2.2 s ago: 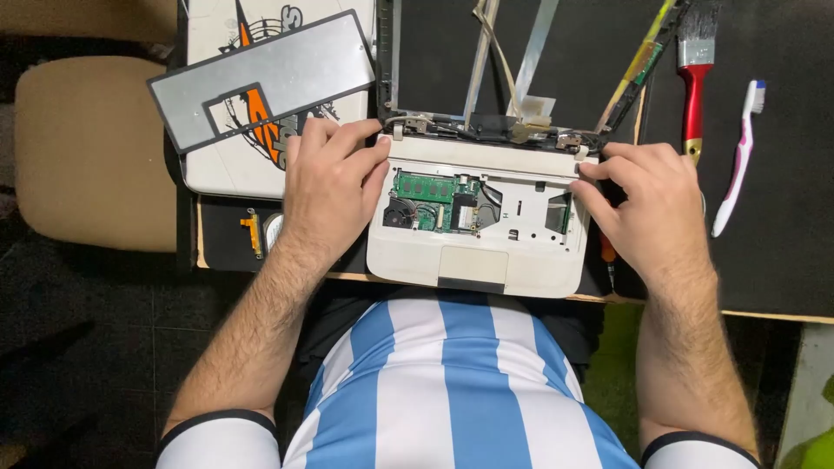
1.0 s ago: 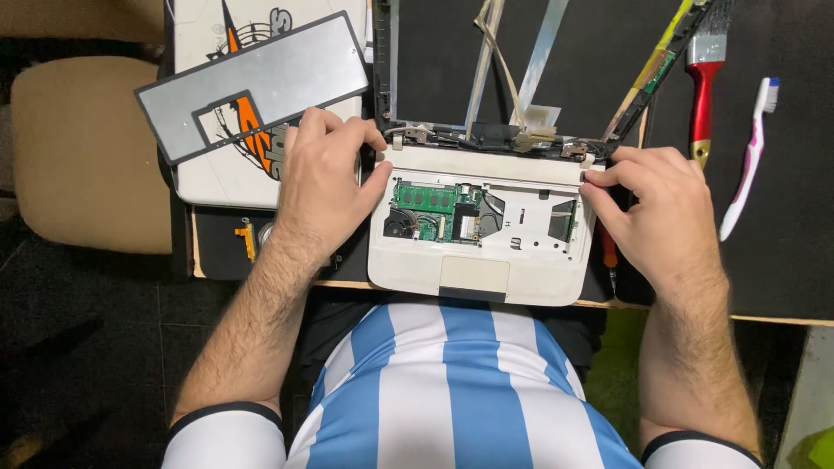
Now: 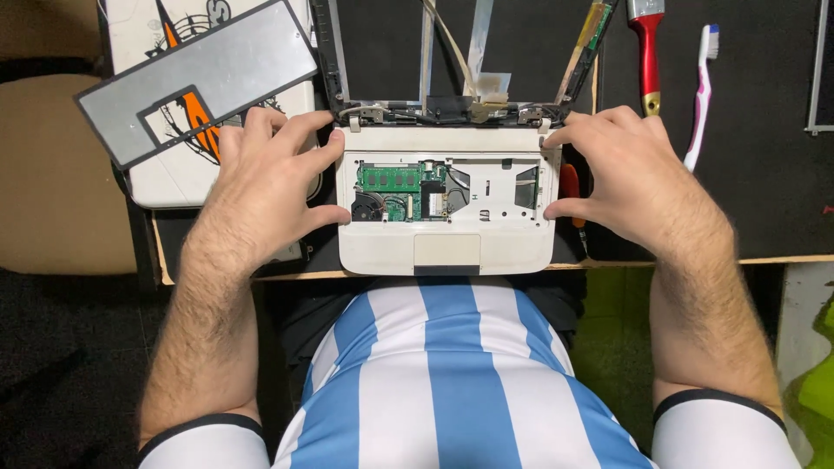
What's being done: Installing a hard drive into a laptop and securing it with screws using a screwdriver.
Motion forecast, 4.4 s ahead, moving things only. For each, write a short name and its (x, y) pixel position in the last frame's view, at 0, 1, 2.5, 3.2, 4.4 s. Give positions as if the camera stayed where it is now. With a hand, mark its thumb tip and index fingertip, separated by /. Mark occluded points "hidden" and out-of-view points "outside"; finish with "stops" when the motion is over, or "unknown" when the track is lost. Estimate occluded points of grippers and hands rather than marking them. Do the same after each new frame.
white partly disassembled laptop: (450, 158) (451, 160) (450, 168) (447, 160) (491, 126)
left hand: (342, 222)/(338, 143) (360, 258)/(342, 206) (317, 206)/(338, 178) (314, 195)/(334, 170) (392, 232)/(391, 189)
right hand: (550, 219)/(553, 149) (548, 261)/(573, 206) (567, 233)/(549, 205) (551, 214)/(552, 162) (567, 213)/(610, 141)

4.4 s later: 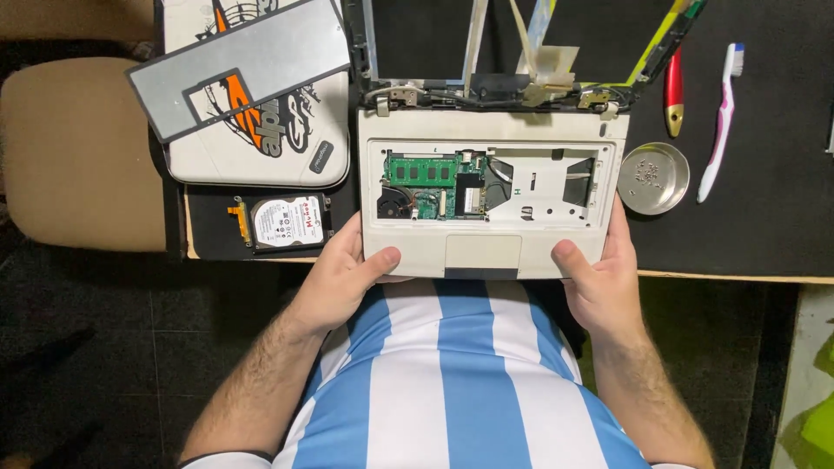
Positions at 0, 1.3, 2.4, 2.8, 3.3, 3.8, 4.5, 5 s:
white partly disassembled laptop: (493, 152) (459, 188) (457, 172) (460, 171) (461, 161) stops
hard drive with orange connector: (283, 221) (283, 221) (283, 221) (283, 221) (283, 221) (283, 221) (283, 221) (275, 243)
left hand: (397, 249)/(397, 208) (389, 213)/(351, 183) (370, 231)/(347, 187) (408, 251)/(353, 189) (416, 251)/(387, 165) (426, 254)/(436, 168) (382, 260)/(357, 213) (280, 274)/(257, 220)
right hand: (563, 236)/(604, 170) (560, 253)/(563, 211) (536, 247)/(556, 196) (520, 265)/(570, 204) (512, 280)/(543, 196) (498, 277)/(484, 176) (474, 271)/(472, 237) (477, 265)/(478, 262)

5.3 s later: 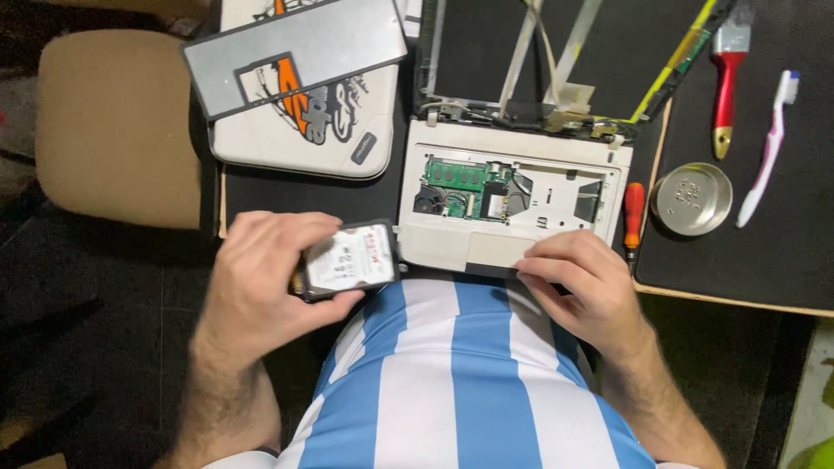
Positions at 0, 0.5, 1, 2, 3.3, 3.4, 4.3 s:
hard drive with orange connector: (347, 259) (524, 238) (556, 202) (545, 201) (553, 188) stops
orange-red screwdriver: (633, 223) (633, 223) (633, 223) (633, 223) (643, 210) (644, 211) (743, 230)
left hand: (360, 291)/(333, 227) (535, 282)/(520, 198) (504, 281)/(492, 221) (503, 284)/(491, 221) (597, 285)/(595, 218) (599, 281)/(595, 217) (602, 267)/(597, 222)
right hand: (520, 272)/(522, 265) (534, 262)/(537, 244) (563, 228)/(562, 216) (556, 219)/(551, 215) (646, 231)/(677, 210) (648, 231)/(678, 210) (721, 239)/(728, 216)

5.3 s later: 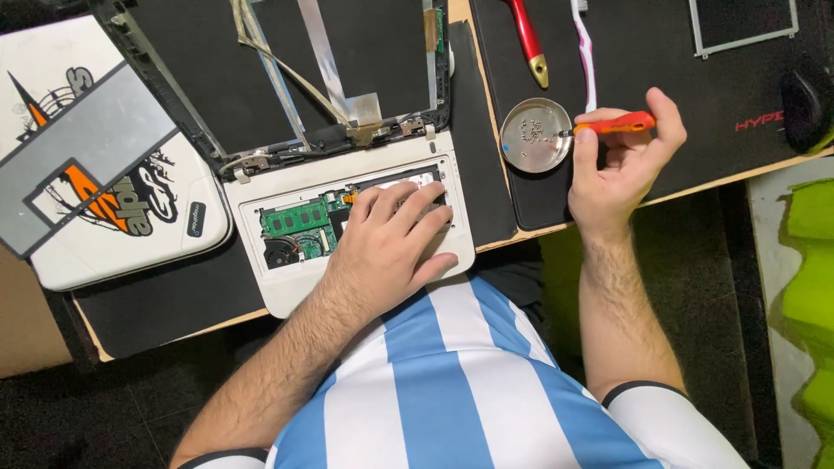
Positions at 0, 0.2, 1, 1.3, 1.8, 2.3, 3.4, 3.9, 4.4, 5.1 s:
orange-red screwdriver: (610, 125) (616, 125) (607, 124) (619, 139) (503, 183) (499, 183) (498, 188) (489, 201) (446, 212) (445, 210)
right hand: (590, 130)/(651, 94) (600, 129)/(670, 89) (592, 128)/(652, 87) (602, 140)/(675, 107) (487, 189)/(538, 141) (484, 188)/(532, 142) (483, 193)/(535, 145) (475, 206)/(518, 162) (452, 210)/(445, 204) (452, 203)/(448, 203)

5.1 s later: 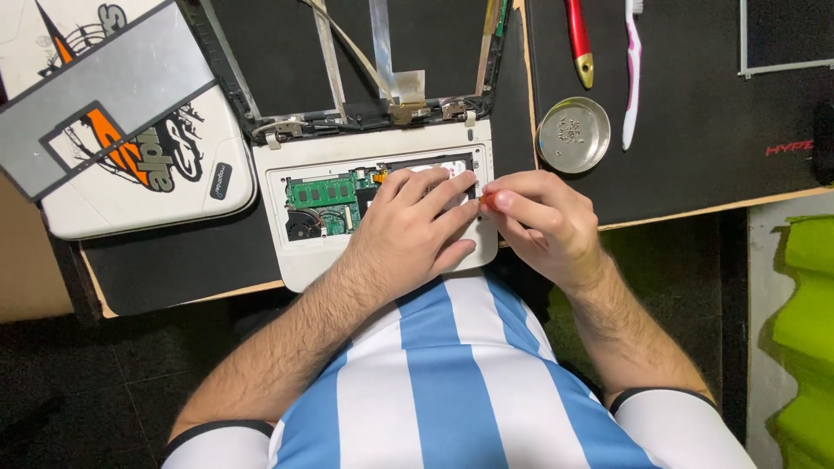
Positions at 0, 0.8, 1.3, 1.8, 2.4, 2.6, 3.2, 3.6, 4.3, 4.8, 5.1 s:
orange-red screwdriver: (489, 199) (496, 194) (498, 194) (500, 189) (503, 192) (501, 189) (508, 196) (499, 196) (502, 198) (493, 197) (501, 200)
right hand: (487, 194)/(489, 192) (485, 194)/(498, 179) (481, 196)/(499, 181) (490, 191)/(508, 175) (497, 189)/(517, 178) (489, 190)/(507, 171) (494, 196)/(527, 177) (492, 194)/(506, 175) (488, 192)/(514, 183) (482, 195)/(498, 186) (482, 200)/(509, 188)

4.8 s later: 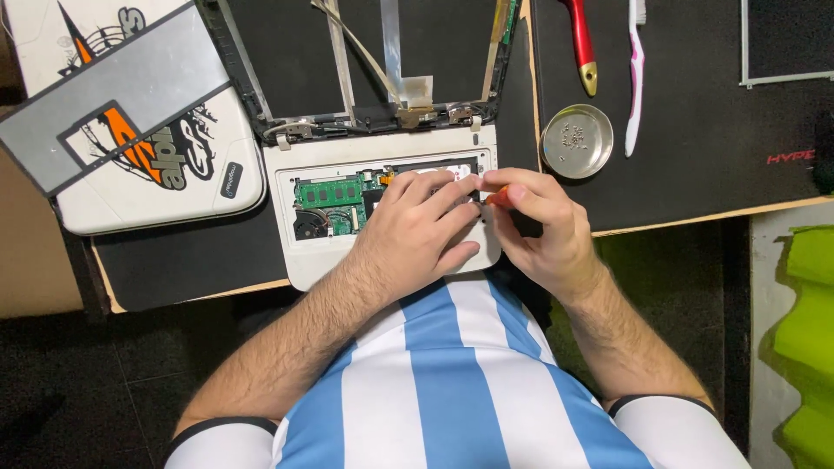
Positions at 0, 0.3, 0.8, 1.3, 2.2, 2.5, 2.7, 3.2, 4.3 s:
orange-red screwdriver: (499, 198) (507, 202) (509, 202) (509, 204) (512, 204) (507, 201) (505, 204) (512, 207) (630, 122)
left hand: (479, 243)/(472, 212) (479, 243)/(473, 211) (479, 243)/(474, 211) (477, 243)/(473, 211) (478, 244)/(472, 212) (479, 244)/(471, 212) (480, 242)/(472, 212) (480, 242)/(473, 214) (478, 244)/(481, 198)
right hand: (488, 196)/(505, 187) (488, 201)/(515, 189) (500, 201)/(523, 192) (489, 203)/(523, 194) (498, 199)/(528, 193) (496, 197)/(517, 188) (494, 202)/(515, 195) (492, 204)/(525, 201) (611, 118)/(671, 106)

